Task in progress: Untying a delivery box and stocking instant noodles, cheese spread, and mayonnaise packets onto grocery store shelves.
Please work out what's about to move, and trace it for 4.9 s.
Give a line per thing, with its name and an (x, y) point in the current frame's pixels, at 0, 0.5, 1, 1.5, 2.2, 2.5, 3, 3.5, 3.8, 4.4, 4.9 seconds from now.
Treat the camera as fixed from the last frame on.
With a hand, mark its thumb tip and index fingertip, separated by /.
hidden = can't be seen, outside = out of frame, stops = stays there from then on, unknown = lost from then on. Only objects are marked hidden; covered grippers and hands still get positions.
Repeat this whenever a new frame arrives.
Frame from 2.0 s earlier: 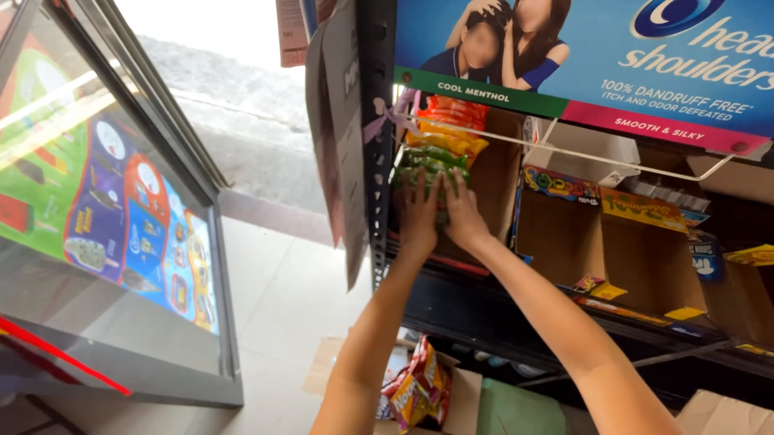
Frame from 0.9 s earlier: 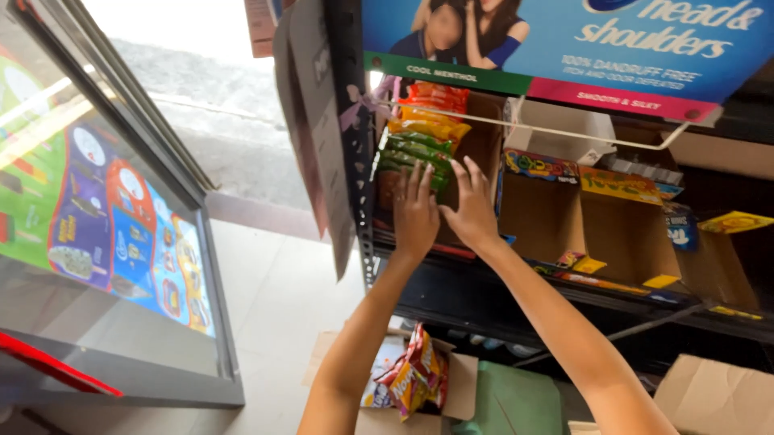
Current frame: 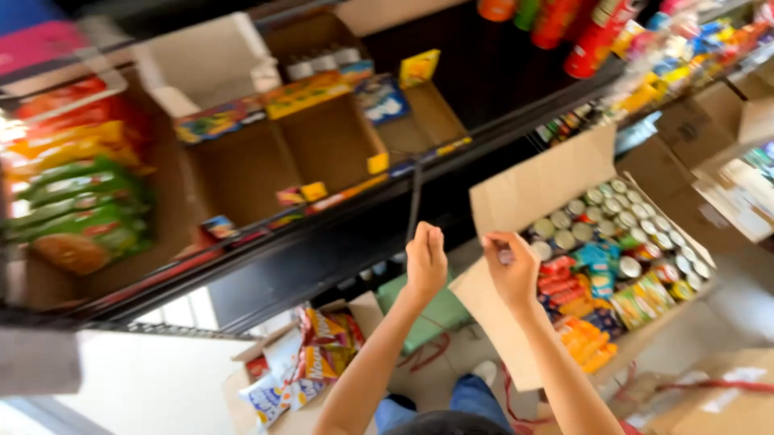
blue Eden cheese sachet strip: (599, 265) (599, 265) (599, 265) (599, 265) (617, 247) (637, 250) (635, 260) (659, 264) (707, 217) (755, 131) (645, 125)
left hand: (436, 228)/(437, 240) (570, 264)/(569, 262) (596, 236)/(591, 236) (603, 242)/(602, 240) (573, 246)/(572, 249) (600, 237)/(624, 258) (663, 246)/(666, 249) (676, 267)/(675, 250) (670, 260)/(657, 240) (750, 197)/(718, 149) (621, 161)/(592, 112)
right hand: (488, 240)/(492, 236) (593, 281)/(596, 271) (608, 282)/(608, 276) (588, 276)/(593, 275) (624, 256)/(624, 257) (663, 260)/(663, 260) (657, 268)/(637, 260) (688, 218)/(669, 208) outside/(763, 145) outside (605, 159)/(618, 114)

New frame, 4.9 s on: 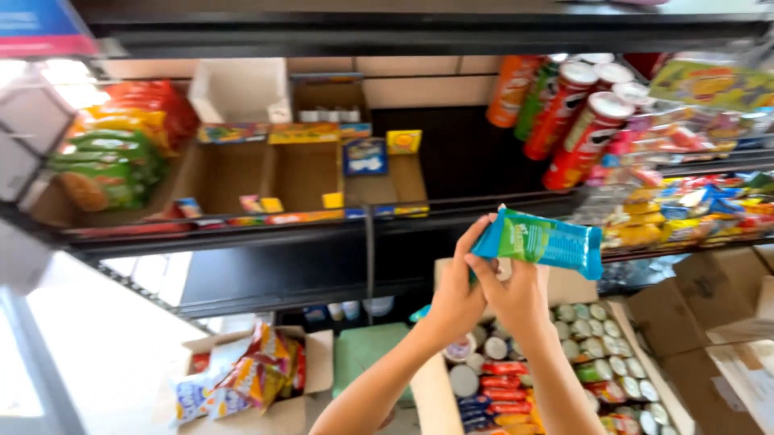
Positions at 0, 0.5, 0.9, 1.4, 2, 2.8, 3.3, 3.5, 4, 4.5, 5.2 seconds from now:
blue Eden cheese sachet strip: (514, 242) (232, 324) (116, 255) outside outside (6, 208) (88, 174) (59, 181) (22, 176) outside (33, 166)
left hand: (490, 267)/(471, 216) (248, 240)/(278, 246) (80, 222)/(112, 205) outside outside/(4, 149) (31, 113)/outside (77, 128)/(63, 107) (67, 125)/(46, 99) (43, 126)/(39, 122) (50, 128)/(47, 119) (74, 134)/(57, 103)
right hand: (470, 259)/(490, 224) (268, 232)/(280, 226) (182, 253)/(179, 223) (78, 214)/(77, 177) (7, 177)/(21, 154) outside/(0, 96) (17, 191)/(48, 154) (65, 241)/(78, 223) (19, 197)/(34, 182) outside (43, 183)/(55, 164)

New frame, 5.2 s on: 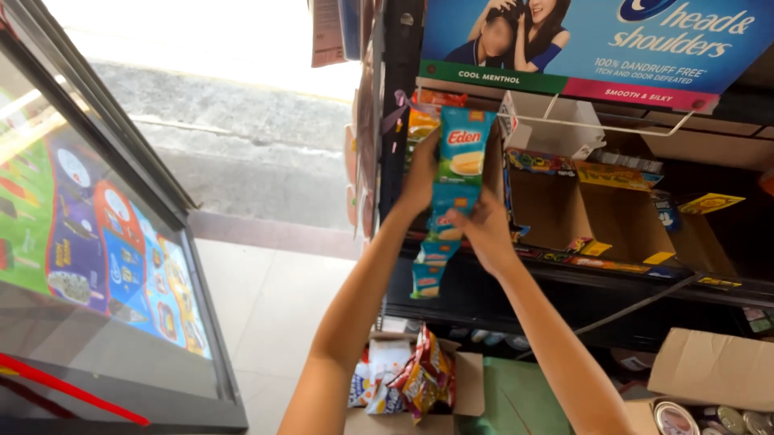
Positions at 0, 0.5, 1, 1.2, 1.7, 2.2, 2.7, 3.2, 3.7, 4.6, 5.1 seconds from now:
blue Eden cheese sachet strip: (455, 193) (473, 189) (480, 165) (480, 182) (471, 219) (472, 181) (446, 187) (434, 185) stops
left hand: (465, 159)/(457, 123) (462, 152)/(459, 127) (463, 130)/(442, 105) (466, 161)/(453, 130) (454, 213)/(469, 210) (440, 219)/(447, 215) (462, 221)/(430, 177) (496, 226)/(461, 196) outside outside outside
right hand: (452, 212)/(455, 190) (474, 191)/(484, 161) (491, 144)/(506, 106) (492, 152)/(505, 117) (488, 170)/(509, 147) (514, 131)/(496, 127) (462, 134)/(468, 122) (558, 189)/(547, 180) outside outside outside

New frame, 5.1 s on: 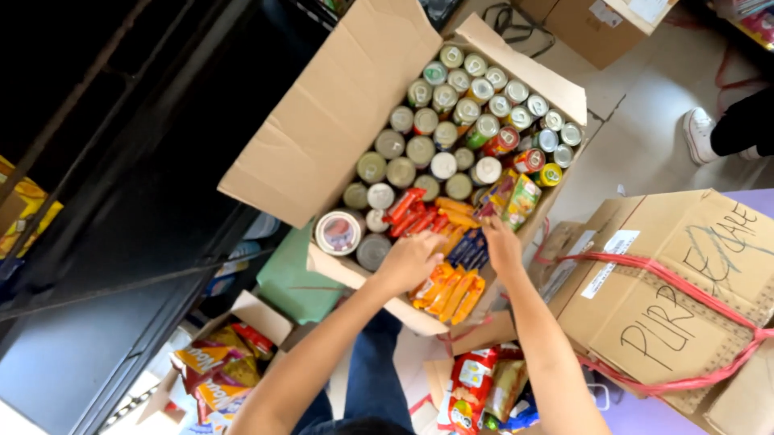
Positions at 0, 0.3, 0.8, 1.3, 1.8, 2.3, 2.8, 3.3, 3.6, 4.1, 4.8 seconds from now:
green-yellow chicken spread sachet strip: (520, 202) (524, 228) (457, 271) (395, 275) outside outside outside outside outside outside outside
left hand: (442, 258)/(442, 242) (455, 267)/(458, 250) (443, 275)/(450, 259) (327, 261)/(310, 209) outside outside outside outside unknown
right hand: (490, 239)/(484, 227) (521, 244)/(518, 237) (509, 253)/(511, 238) (415, 291)/(420, 263) outside outside outside unknown

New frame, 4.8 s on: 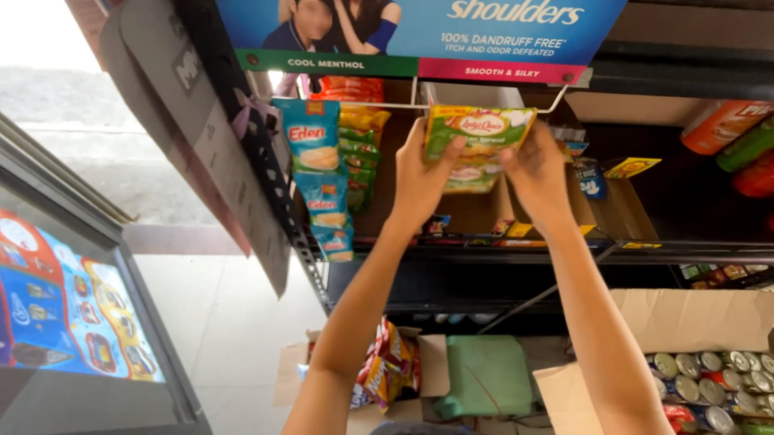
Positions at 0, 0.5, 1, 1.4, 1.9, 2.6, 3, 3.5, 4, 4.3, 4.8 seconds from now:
green-yellow chicken spread sachet strip: (476, 145) (472, 147) (445, 157) stops
maroon-yellow ham spread sachet strip: outside outside outside outside outside outside outside outside outside (703, 297) (551, 236)
left hand: (460, 138)/(443, 119) (435, 168)/(421, 156) (537, 234)/(525, 250) (694, 328)/(687, 323) outside outside outside outside outside (747, 338)/(715, 305) (485, 251)/(492, 235)
right hand: (505, 145)/(515, 118) (488, 165)/(492, 152) (606, 241)/(613, 231) (696, 347)/(698, 342) outside outside outside outside outside (736, 379)/(705, 347) (615, 220)/(593, 199)

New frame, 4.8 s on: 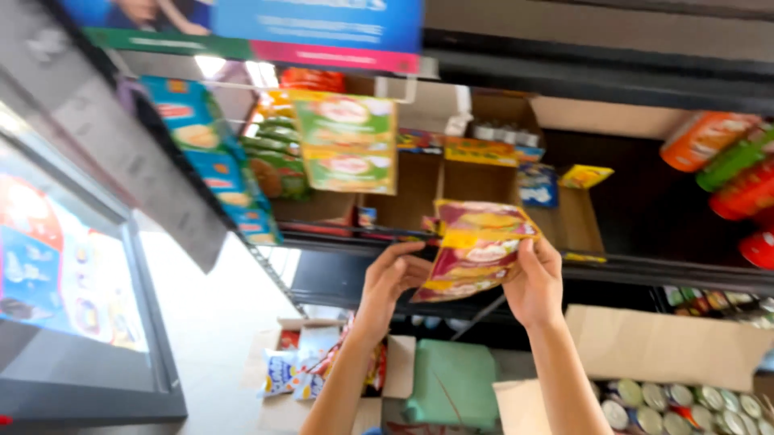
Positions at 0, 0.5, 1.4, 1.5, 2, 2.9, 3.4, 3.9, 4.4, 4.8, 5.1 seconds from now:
maroon-yellow ham spread sachet strip: (475, 250) (347, 155) (318, 136) (319, 129) (318, 126) (296, 123) (324, 127) (334, 132) (309, 144) (309, 144) hidden
left hand: (397, 259)/(416, 244) (328, 184)/(335, 175) (290, 114)/(296, 123) (288, 92)/(288, 107) (300, 119)/(296, 102) (271, 127)/(244, 105) (290, 141)/(273, 117) (323, 123)/(304, 99) (364, 214)/(320, 191) (564, 279)/(553, 280) (680, 377)/(674, 374)
right hand: (534, 238)/(518, 214) (401, 163)/(386, 147) (358, 139)/(372, 124) (355, 119)/(376, 101) (358, 126)/(370, 111) (356, 139)/(368, 139) (389, 154)/(395, 160) (356, 134)/(373, 113) (464, 212)/(476, 197) (591, 304)/(593, 299) (689, 390)/(692, 385)

